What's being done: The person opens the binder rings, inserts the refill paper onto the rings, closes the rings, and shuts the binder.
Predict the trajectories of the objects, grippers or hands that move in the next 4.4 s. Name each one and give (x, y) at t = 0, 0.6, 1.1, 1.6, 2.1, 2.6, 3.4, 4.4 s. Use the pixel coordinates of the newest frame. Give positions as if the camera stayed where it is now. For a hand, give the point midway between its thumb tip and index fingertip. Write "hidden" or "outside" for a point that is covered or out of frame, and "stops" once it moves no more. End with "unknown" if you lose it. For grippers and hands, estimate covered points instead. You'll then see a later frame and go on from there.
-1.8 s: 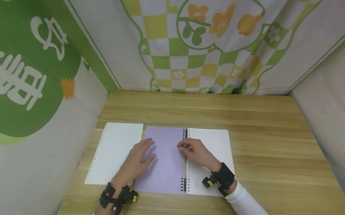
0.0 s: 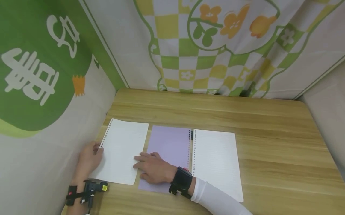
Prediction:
white punched refill sheet: (121, 150) (123, 149) (136, 148) (160, 150) (191, 155) (208, 161) (219, 163) (218, 163)
left hand: (98, 145) (98, 145) (114, 144) (137, 147) (165, 152) (180, 157) (190, 154) (194, 152)
right hand: (134, 169) (141, 147) (153, 141) (176, 141) (203, 147) (219, 153) (228, 155) (228, 155)

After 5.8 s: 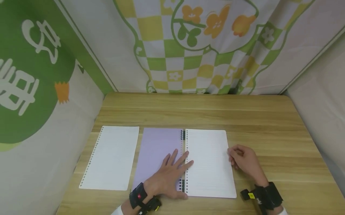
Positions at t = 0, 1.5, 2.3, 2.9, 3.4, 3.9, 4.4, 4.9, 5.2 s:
white punched refill sheet: (111, 157) (112, 156) (111, 157) (109, 155) (118, 154) (137, 154) (162, 155) (186, 156) (199, 158)
left hand: (186, 177) (97, 152) (93, 150) (86, 151) (96, 150) (115, 150) (138, 151) (160, 153) (172, 153)
right hand: (222, 150) (127, 168) (128, 172) (127, 162) (135, 145) (151, 146) (175, 147) (198, 150) (210, 152)

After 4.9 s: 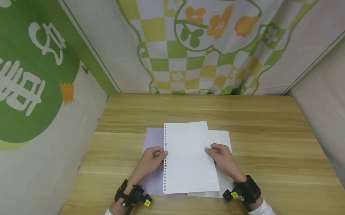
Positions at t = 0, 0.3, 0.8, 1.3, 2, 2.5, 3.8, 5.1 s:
white punched refill sheet: (189, 156) (202, 158) (213, 160) (213, 161) stops
left hand: (163, 153) (175, 153) (182, 151) (187, 151) unknown
right hand: (201, 151) (213, 152) (224, 154) (223, 155) (222, 155) (222, 155) (226, 144) (185, 130)

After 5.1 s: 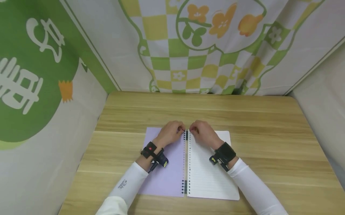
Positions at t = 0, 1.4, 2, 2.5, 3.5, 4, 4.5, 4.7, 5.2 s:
left hand: (179, 130) (181, 130) (180, 139) (181, 139) (178, 175) (178, 180) (180, 179) stops
right hand: (186, 130) (184, 129) (185, 138) (185, 138) (188, 172) (185, 180) (184, 180) stops

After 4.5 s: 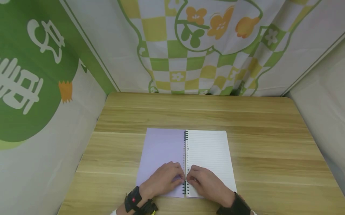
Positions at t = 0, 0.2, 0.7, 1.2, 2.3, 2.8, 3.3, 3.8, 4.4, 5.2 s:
purple ring binder: (177, 161) (177, 162) (177, 162) (177, 162) (177, 162) (178, 161) (178, 159) (178, 154) (180, 153) (205, 154)
left hand: (179, 179) (180, 179) (181, 178) (181, 179) (180, 191) (167, 168) (144, 157) (139, 161) (167, 166) (196, 176)
right hand: (183, 180) (183, 179) (182, 178) (182, 178) (184, 190) (185, 190) (185, 187) (186, 182) (193, 133) (209, 132)

